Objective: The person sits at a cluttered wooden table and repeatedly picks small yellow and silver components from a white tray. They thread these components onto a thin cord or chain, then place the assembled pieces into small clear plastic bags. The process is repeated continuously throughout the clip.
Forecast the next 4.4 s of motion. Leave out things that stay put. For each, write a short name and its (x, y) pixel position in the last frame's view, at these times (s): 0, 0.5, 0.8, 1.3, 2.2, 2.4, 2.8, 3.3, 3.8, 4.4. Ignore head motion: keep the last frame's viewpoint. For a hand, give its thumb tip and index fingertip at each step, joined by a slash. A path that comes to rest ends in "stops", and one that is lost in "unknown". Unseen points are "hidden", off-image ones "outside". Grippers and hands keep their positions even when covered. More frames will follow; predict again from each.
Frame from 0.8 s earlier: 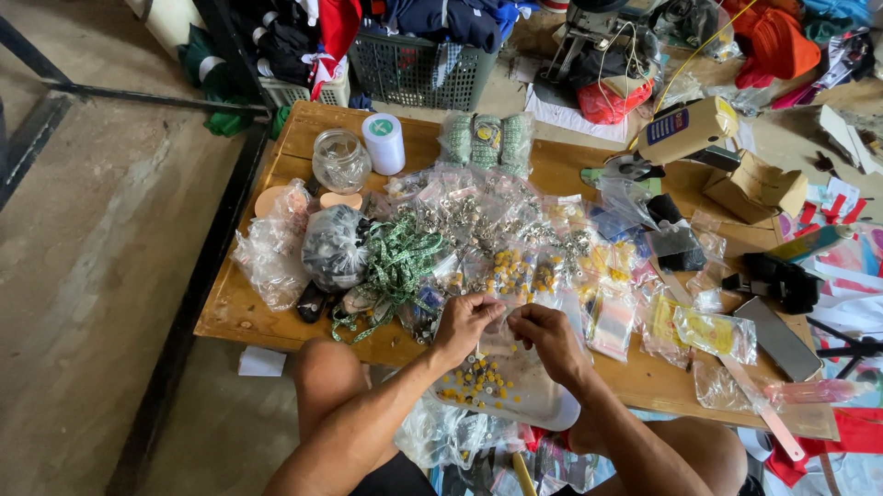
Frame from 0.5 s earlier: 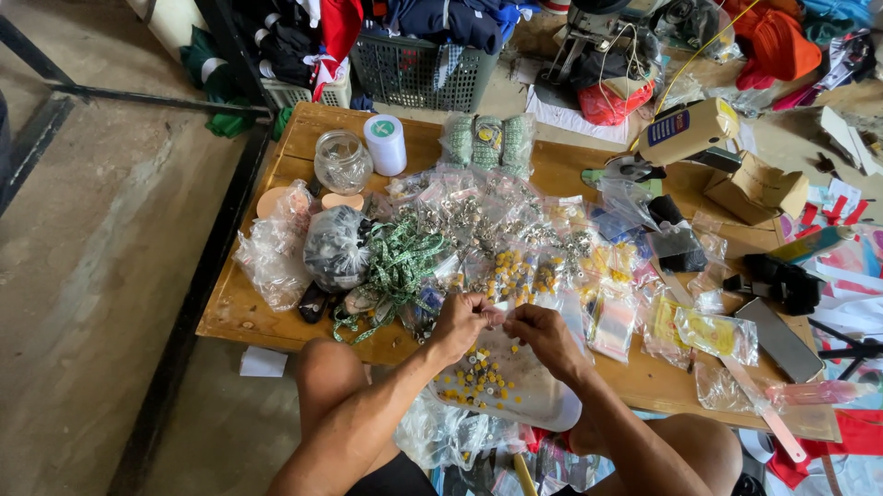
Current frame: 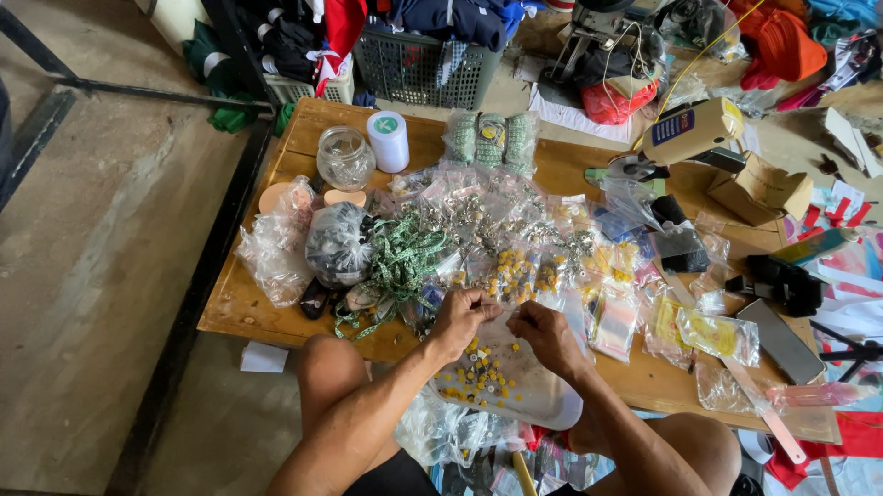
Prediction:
small clear plastic bag: (498, 327) (499, 326) (503, 325) (503, 322) (506, 321) (501, 316) (502, 312) (480, 300) stops
left hand: (505, 306)/(499, 314) (517, 319)/(491, 318) (518, 322)/(493, 319) (523, 324)/(499, 319) (508, 333)/(490, 329) (527, 336)/(510, 291) (521, 323)/(514, 308) (496, 309)/(486, 304) stops
right hand: (510, 324)/(515, 329) (519, 311)/(511, 303) (510, 319)/(515, 311) (515, 319)/(515, 313) (513, 308)/(514, 309) (516, 311)/(511, 310) (514, 310)/(507, 309) (492, 373)/(487, 370) (487, 351)/(486, 348) (489, 396)/(488, 369)

